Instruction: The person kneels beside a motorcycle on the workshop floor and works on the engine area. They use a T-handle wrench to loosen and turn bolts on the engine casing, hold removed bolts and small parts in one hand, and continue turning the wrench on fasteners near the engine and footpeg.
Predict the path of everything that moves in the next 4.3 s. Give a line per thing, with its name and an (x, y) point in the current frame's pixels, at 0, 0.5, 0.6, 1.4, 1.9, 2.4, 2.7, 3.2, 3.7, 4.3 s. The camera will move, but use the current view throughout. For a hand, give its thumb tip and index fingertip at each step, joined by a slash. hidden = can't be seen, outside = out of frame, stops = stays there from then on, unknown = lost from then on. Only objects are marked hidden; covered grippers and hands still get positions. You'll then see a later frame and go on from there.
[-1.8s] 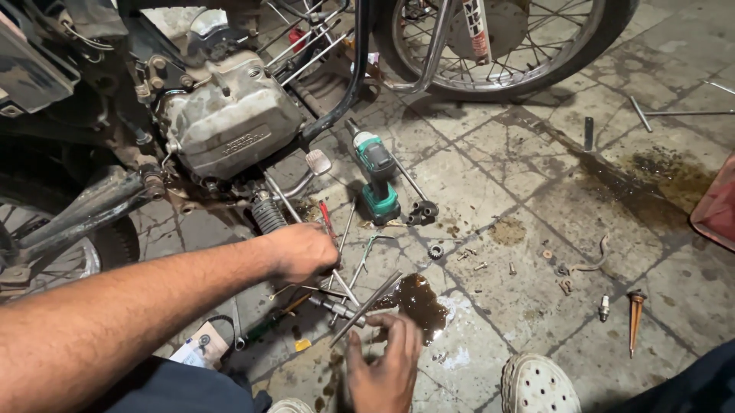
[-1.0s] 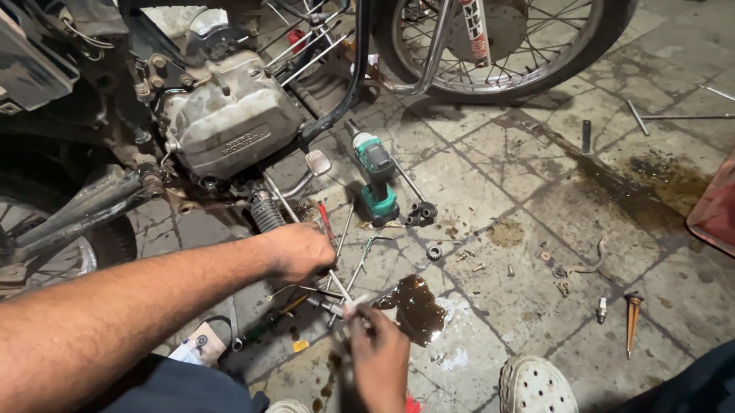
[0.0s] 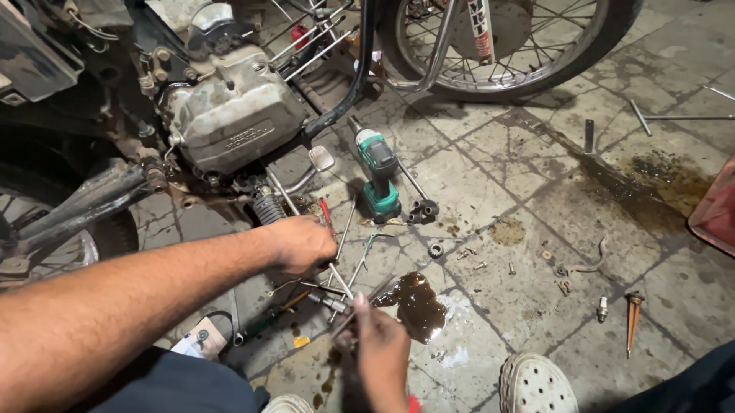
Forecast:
right hand: (361, 302)/(347, 322) (372, 294)/(361, 308) (368, 303)/(350, 322) (364, 314)/(374, 313) (368, 308)/(355, 320) (363, 302)/(348, 319) (371, 296)/(339, 321) (366, 303)/(349, 326) (371, 302)/(357, 319) (371, 304)/(359, 323)

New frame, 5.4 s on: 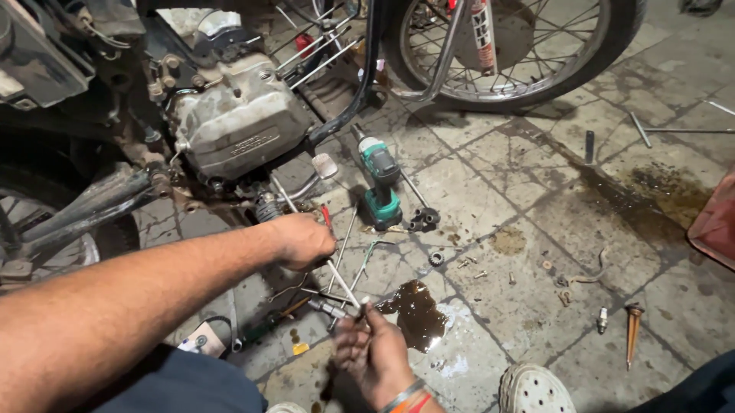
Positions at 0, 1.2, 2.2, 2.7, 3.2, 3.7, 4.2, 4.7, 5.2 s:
long steel T-handle socket wrench: (324, 255) (324, 259) (310, 248) (313, 261) (312, 248) (311, 251) (309, 252) (311, 253) (323, 254)
left hand: (312, 259)/(316, 254) (306, 263)/(311, 258) (299, 264)/(304, 259) (326, 271)/(300, 263) (301, 267)/(305, 258) (315, 266)/(307, 254) (323, 265)/(321, 249) (323, 263)/(319, 247) (313, 258)/(329, 221)
right hand: (371, 306)/(347, 327) (378, 299)/(355, 317) (342, 289)/(332, 304) (381, 320)/(401, 284) (322, 308)/(328, 267) (332, 310)/(336, 277) (327, 298)/(326, 286) (328, 298)/(327, 289) (342, 315)/(342, 302)

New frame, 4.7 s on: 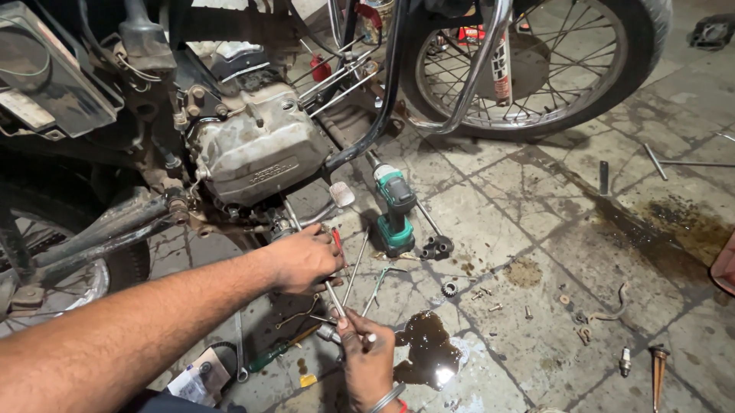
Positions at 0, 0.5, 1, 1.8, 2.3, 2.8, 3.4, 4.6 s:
long steel T-handle socket wrench: (324, 274) (336, 277) (376, 214) (379, 205) (383, 191) stops
left hand: (335, 285)/(331, 269) (326, 281)/(343, 243) (361, 151)/(347, 157) (360, 160)/(381, 172) (364, 153)/(384, 163) (363, 155)/(384, 164) (359, 154)/(379, 162) (362, 147)/(379, 156)
right hand: (340, 321)/(338, 312) (354, 339)/(353, 326) (408, 290)/(409, 275) (445, 257)/(448, 248) (428, 293)/(443, 248) (437, 265)/(437, 257) (448, 261)/(448, 273) (443, 275)/(458, 256)

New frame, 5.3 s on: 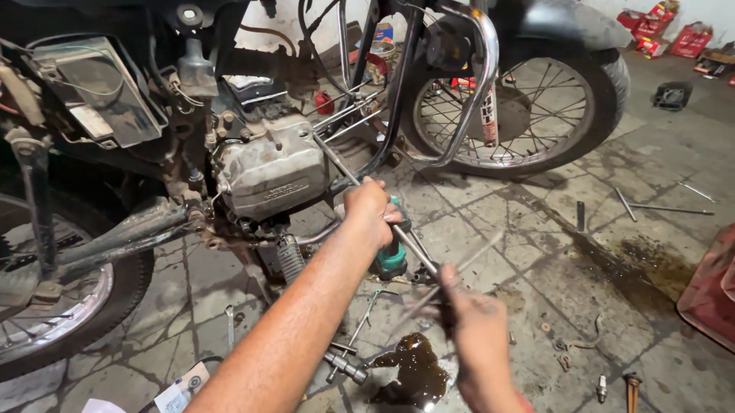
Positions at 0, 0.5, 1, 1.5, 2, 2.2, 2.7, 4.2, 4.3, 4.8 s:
left hand: (369, 177)/(383, 184) (367, 175)/(380, 182) (366, 173)/(379, 181) (364, 172)/(378, 180) (364, 171)/(378, 179) (364, 172)/(378, 181) (364, 170)/(376, 179) (356, 166)/(371, 175) stops
right hand: (447, 278)/(450, 278) (454, 271)/(436, 285) (454, 271)/(426, 289) (463, 270)/(442, 284) (472, 273)/(451, 283) (464, 269)/(463, 275) (445, 279)/(452, 281) (408, 286)/(438, 262) (417, 272)/(436, 259) (476, 254)/(446, 273)

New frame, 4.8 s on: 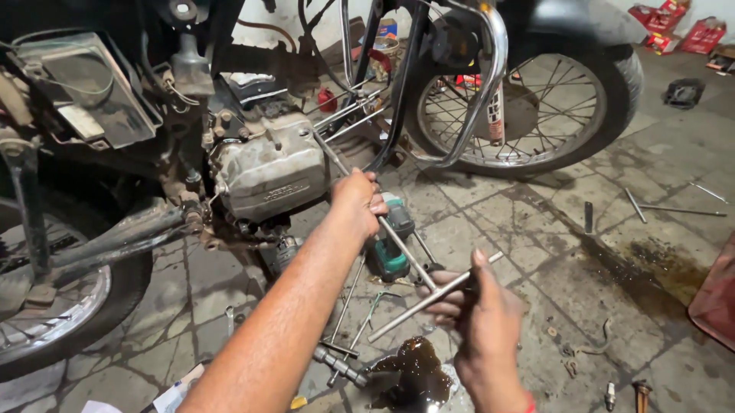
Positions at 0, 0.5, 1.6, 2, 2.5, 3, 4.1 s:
long steel T-handle socket wrench: (382, 221) (384, 217) (357, 261) (276, 330) (278, 315) (278, 312) (295, 330)
left hand: (356, 165)/(373, 174) (357, 165)/(372, 174) (333, 199)/(348, 211) (251, 266)/(246, 261) (254, 243)/(251, 238) (251, 239)/(249, 236) (282, 273)/(289, 286)
right hand: (484, 257)/(452, 276) (402, 261)/(417, 254) (401, 330)/(401, 345) (310, 397)/outside (297, 378)/(297, 391) (291, 379)/(304, 389) (365, 394)/(343, 410)

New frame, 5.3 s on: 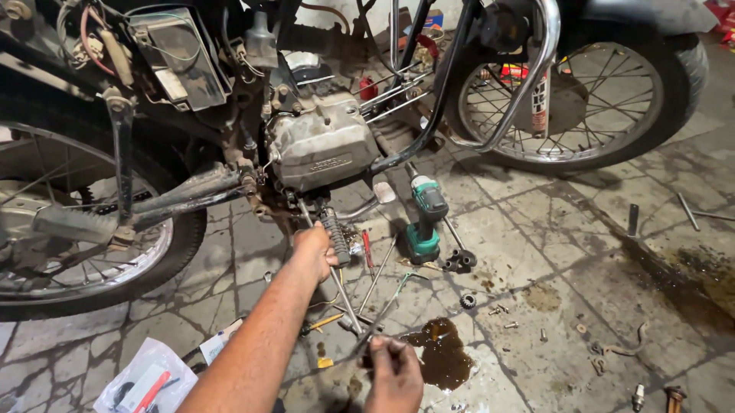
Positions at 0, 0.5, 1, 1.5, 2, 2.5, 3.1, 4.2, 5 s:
long steel T-handle socket wrench: (335, 275) (335, 281) (332, 281) (332, 278) (331, 279) (326, 274) (322, 276) (327, 282) (301, 228)
left hand: (320, 220)/(328, 233) (318, 219)/(326, 232) (312, 219)/(322, 232) (313, 218)/(321, 231) (313, 217)/(320, 230) (312, 218)/(318, 232) (316, 256)/(336, 282) (350, 311)/(338, 331) (287, 177)/(306, 192)
right hand: (379, 341)/(378, 342) (389, 339)/(351, 354) (379, 339)/(366, 349) (397, 337)/(359, 350) (337, 366)/(328, 339) (331, 318)/(342, 300) (340, 314)/(329, 320) (354, 312)/(334, 319) (321, 287)/(324, 273)

